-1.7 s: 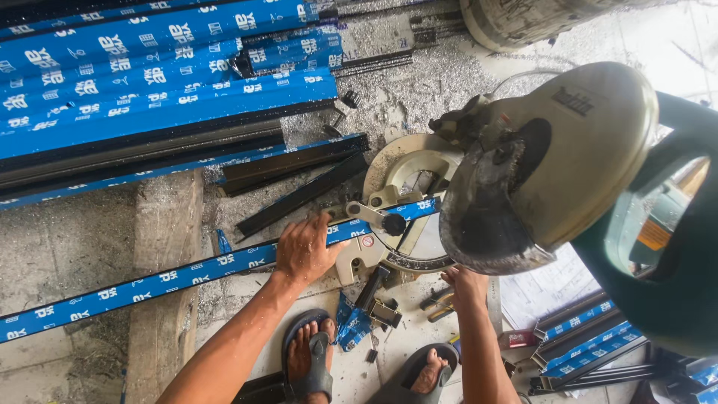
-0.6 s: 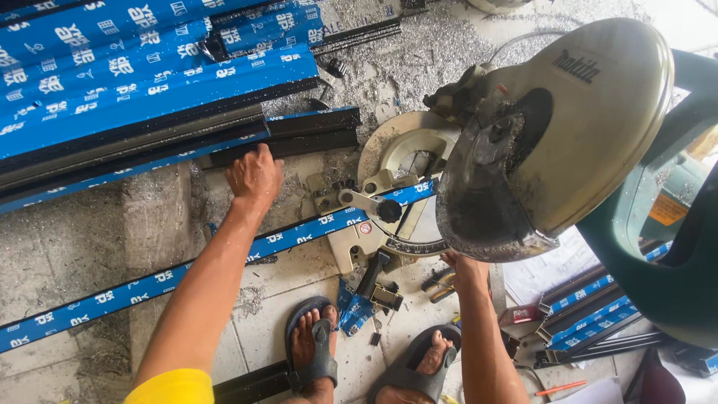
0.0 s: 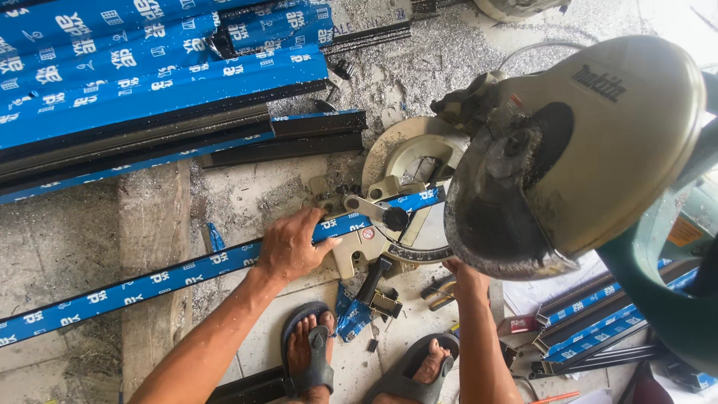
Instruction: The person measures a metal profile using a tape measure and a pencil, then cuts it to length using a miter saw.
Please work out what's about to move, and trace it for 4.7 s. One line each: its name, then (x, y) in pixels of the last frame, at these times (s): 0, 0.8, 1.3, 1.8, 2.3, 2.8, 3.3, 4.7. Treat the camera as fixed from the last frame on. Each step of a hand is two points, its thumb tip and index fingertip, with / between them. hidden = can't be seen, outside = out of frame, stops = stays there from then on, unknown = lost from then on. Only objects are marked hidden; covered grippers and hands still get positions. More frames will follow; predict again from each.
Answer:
long black metal profile with blue film: (224, 261) (209, 264) (190, 271) (210, 264) (207, 267) (222, 257) (203, 263) (230, 256)
miter saw with green handle: (567, 168) (559, 163) (559, 163) (559, 163) (559, 163) (554, 159) (515, 192) (486, 195)
saw clamp with black knob: (395, 219) (396, 213) (397, 204) (399, 204) (400, 209) stops
left hand: (336, 246)/(325, 220) (345, 240)/(328, 220) (347, 239)/(327, 210) (349, 241)/(325, 215) (348, 242)/(326, 217) (352, 238)/(326, 200) (348, 235)/(324, 203) (351, 236)/(318, 200)
right hand: (463, 251)/(456, 262) (393, 256)/(397, 209) (390, 227)/(397, 204) (380, 214)/(402, 212) (379, 221)/(404, 214) outside (562, 303)/(713, 267) (500, 326)/(607, 328)

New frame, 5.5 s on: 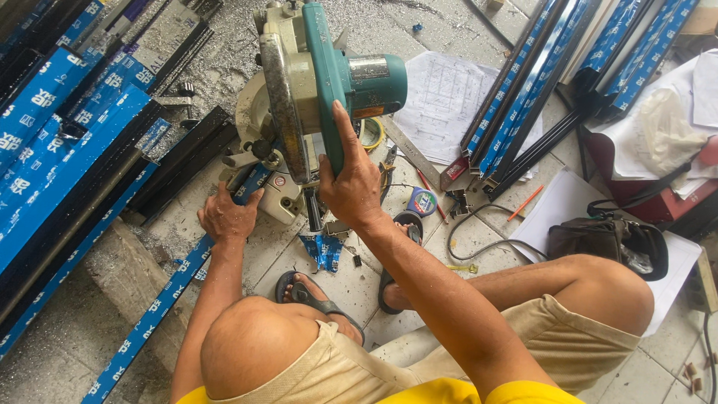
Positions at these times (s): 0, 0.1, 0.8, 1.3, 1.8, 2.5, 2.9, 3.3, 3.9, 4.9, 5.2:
long black metal profile with blue film: (177, 283) (176, 285) (169, 294) (168, 294) (167, 293) (151, 317) (157, 310) (161, 306) (174, 295) (169, 305) (169, 303)
miter saw with green handle: (314, 101) (311, 101) (311, 104) (311, 109) (310, 108) (308, 101) (289, 52) (338, 29) (338, 29) (300, 37) (294, 72)
left hand: (263, 196)/(225, 189) (261, 196)/(226, 191) (262, 197)/(225, 190) (260, 197)/(224, 191) (258, 198)/(228, 191) (258, 192)/(213, 178) (261, 195)/(232, 187) (260, 201)/(237, 194) (259, 199)/(236, 189) (267, 197)/(242, 187) (265, 197)/(242, 191)
right hand: (324, 162)/(339, 108) (324, 164)/(340, 112) (327, 176)/(343, 135) (329, 181)/(344, 144) (328, 181)/(343, 146) (324, 168)/(343, 119) (290, 27)/outside (324, 151)/(333, 123) (428, 168)/(419, 153) (304, 32)/outside (321, 118)/(328, 16)

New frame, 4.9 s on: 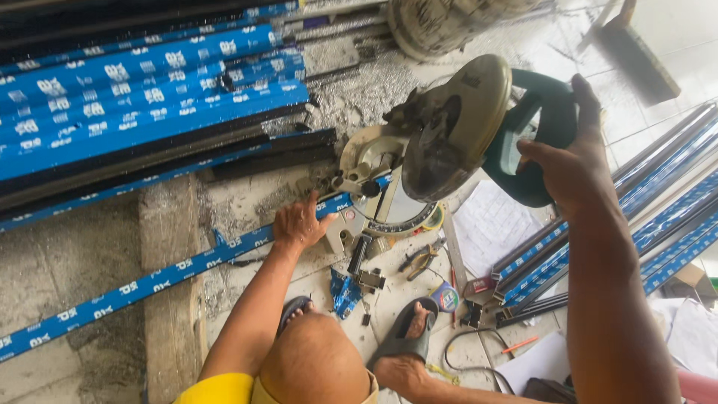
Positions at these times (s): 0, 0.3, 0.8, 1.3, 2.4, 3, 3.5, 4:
long black metal profile with blue film: (193, 266) (195, 265) (185, 274) (179, 274) (201, 263) (212, 259) (238, 256) (257, 279)
miter saw with green handle: (471, 135) (450, 154) (428, 170) (423, 174) (471, 133) (491, 141) stops
saw clamp with black knob: (370, 189) (370, 189) (370, 189) (370, 189) (370, 189) (370, 189) (356, 182) hidden
left hand: (335, 220)/(317, 200) (336, 221)/(318, 204) (336, 224)/(320, 203) (337, 220)/(318, 201) (336, 220)/(312, 196) (332, 217)/(307, 199) (340, 221)/(309, 204) (310, 255)/(299, 238)
right hand: (521, 151)/(578, 82) (478, 207)/(539, 150) (439, 241)/(487, 208) (426, 250)/(470, 230) (526, 150)/(594, 77) (415, 226)/(407, 209) (355, 196)/(357, 187) (353, 243)/(344, 239)

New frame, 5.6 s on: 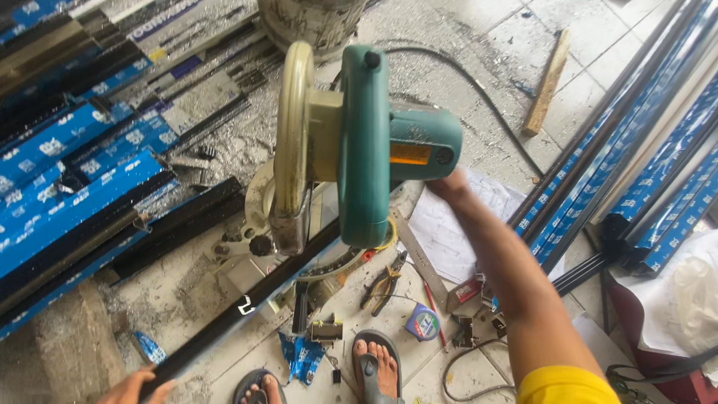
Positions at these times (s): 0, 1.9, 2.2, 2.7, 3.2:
long black metal profile with blue film: (294, 266) (308, 247) (267, 281) (239, 301) (264, 283)
tape measure: (422, 323) (422, 323) (422, 323) (411, 327) (388, 355)
left hand: (173, 388)/(157, 379) (171, 400)/(152, 364) (166, 381)/(172, 338) (203, 353)/(175, 345) outside/(293, 336)
right hand: (414, 159)/(411, 149) (384, 191)/(391, 179) (401, 266)/(404, 252) (402, 348)/(412, 308) (381, 361)/(391, 339)

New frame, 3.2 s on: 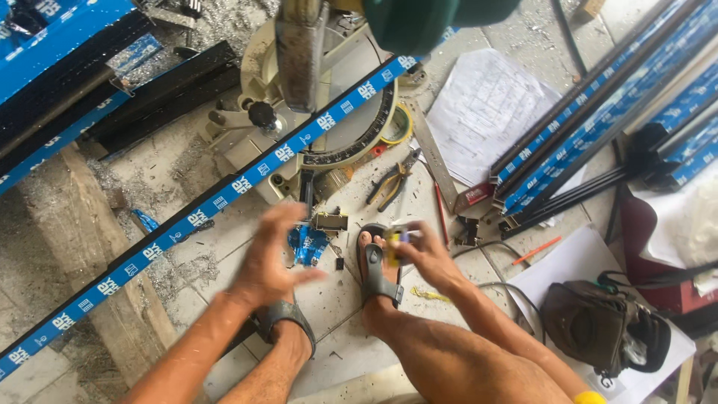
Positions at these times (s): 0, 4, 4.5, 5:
tape measure: (397, 247) (445, 96) (444, 93) (449, 87)
dark red pencil: (441, 213) (490, 81) stops
right hand: (390, 251)/(400, 234) (496, 60)/(494, 55) stops

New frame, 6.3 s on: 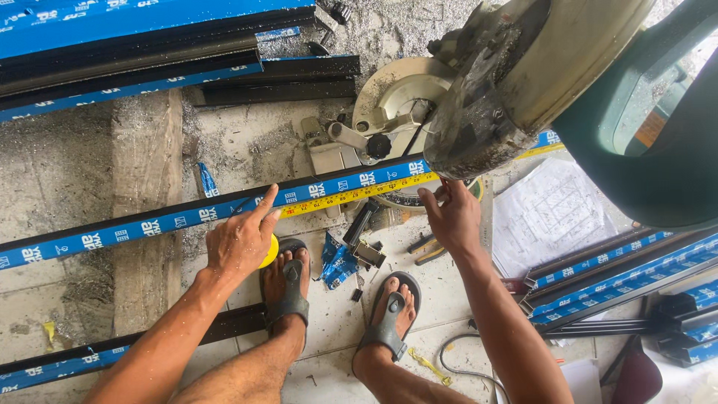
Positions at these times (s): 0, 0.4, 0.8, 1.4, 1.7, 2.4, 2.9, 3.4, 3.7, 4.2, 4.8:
long black metal profile with blue film: (314, 191) (310, 193) (311, 191) (309, 191) (307, 193) (299, 192) stops
dark red pencil: (440, 193) (424, 161) (384, 166) (404, 160) (373, 185) (356, 163) (359, 204) (375, 206) (367, 194) stops
left hand: (275, 218)/(275, 192) (274, 220)/(282, 194) (272, 219)/(280, 198) (269, 216)/(277, 201) (268, 214)/(276, 205) (268, 216)/(275, 208) (267, 216)/(272, 211) (267, 215)/(275, 200) stops
right hand: (424, 198)/(439, 190) (394, 185)/(420, 170) (354, 196)/(383, 176) (377, 188)/(406, 169) (383, 203)/(368, 175) (324, 200)/(343, 187) (346, 214)/(345, 191) (332, 190)/(330, 209) (335, 204)/(330, 201) stops

